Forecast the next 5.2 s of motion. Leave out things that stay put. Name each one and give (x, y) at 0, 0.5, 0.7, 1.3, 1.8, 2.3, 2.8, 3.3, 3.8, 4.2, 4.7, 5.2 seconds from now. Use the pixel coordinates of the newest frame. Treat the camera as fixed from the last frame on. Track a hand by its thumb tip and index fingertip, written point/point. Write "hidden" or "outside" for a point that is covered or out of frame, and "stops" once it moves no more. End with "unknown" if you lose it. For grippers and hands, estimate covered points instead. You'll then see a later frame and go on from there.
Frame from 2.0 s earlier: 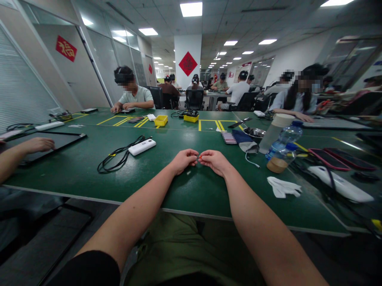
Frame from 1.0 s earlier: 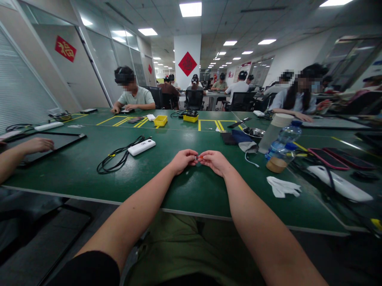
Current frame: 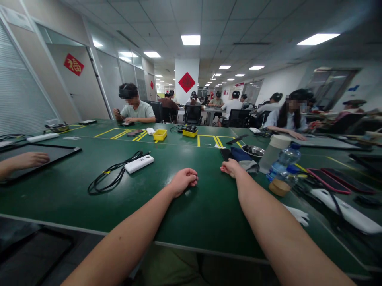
right hand: (222, 166)/(229, 159) (225, 165)/(229, 158) (226, 164)/(228, 158) (206, 181)/(205, 176) (207, 178)/(208, 175) stops

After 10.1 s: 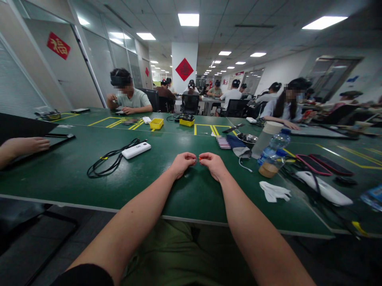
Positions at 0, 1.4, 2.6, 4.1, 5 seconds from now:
small red and black component: (196, 160) (196, 158) (198, 158) (197, 159) (181, 159)

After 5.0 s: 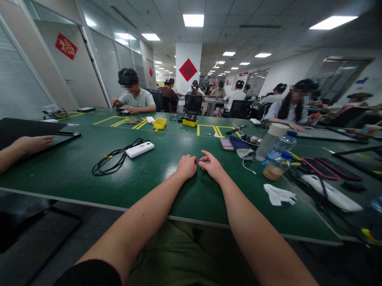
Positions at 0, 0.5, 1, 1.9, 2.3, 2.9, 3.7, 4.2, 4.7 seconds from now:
small red and black component: (184, 159) (177, 159) hidden hidden (199, 164) hidden hidden hidden (199, 161)
left hand: (197, 163)/(197, 164) (174, 159)/(177, 159) unknown
right hand: (200, 163)/(201, 151) (201, 163)/(201, 154) (200, 164)/(198, 159) (200, 165)/(197, 161) (207, 165)/(204, 163) (205, 167)/(205, 166) (203, 167)/(203, 168) (205, 165)/(205, 165) (202, 163)/(203, 157)

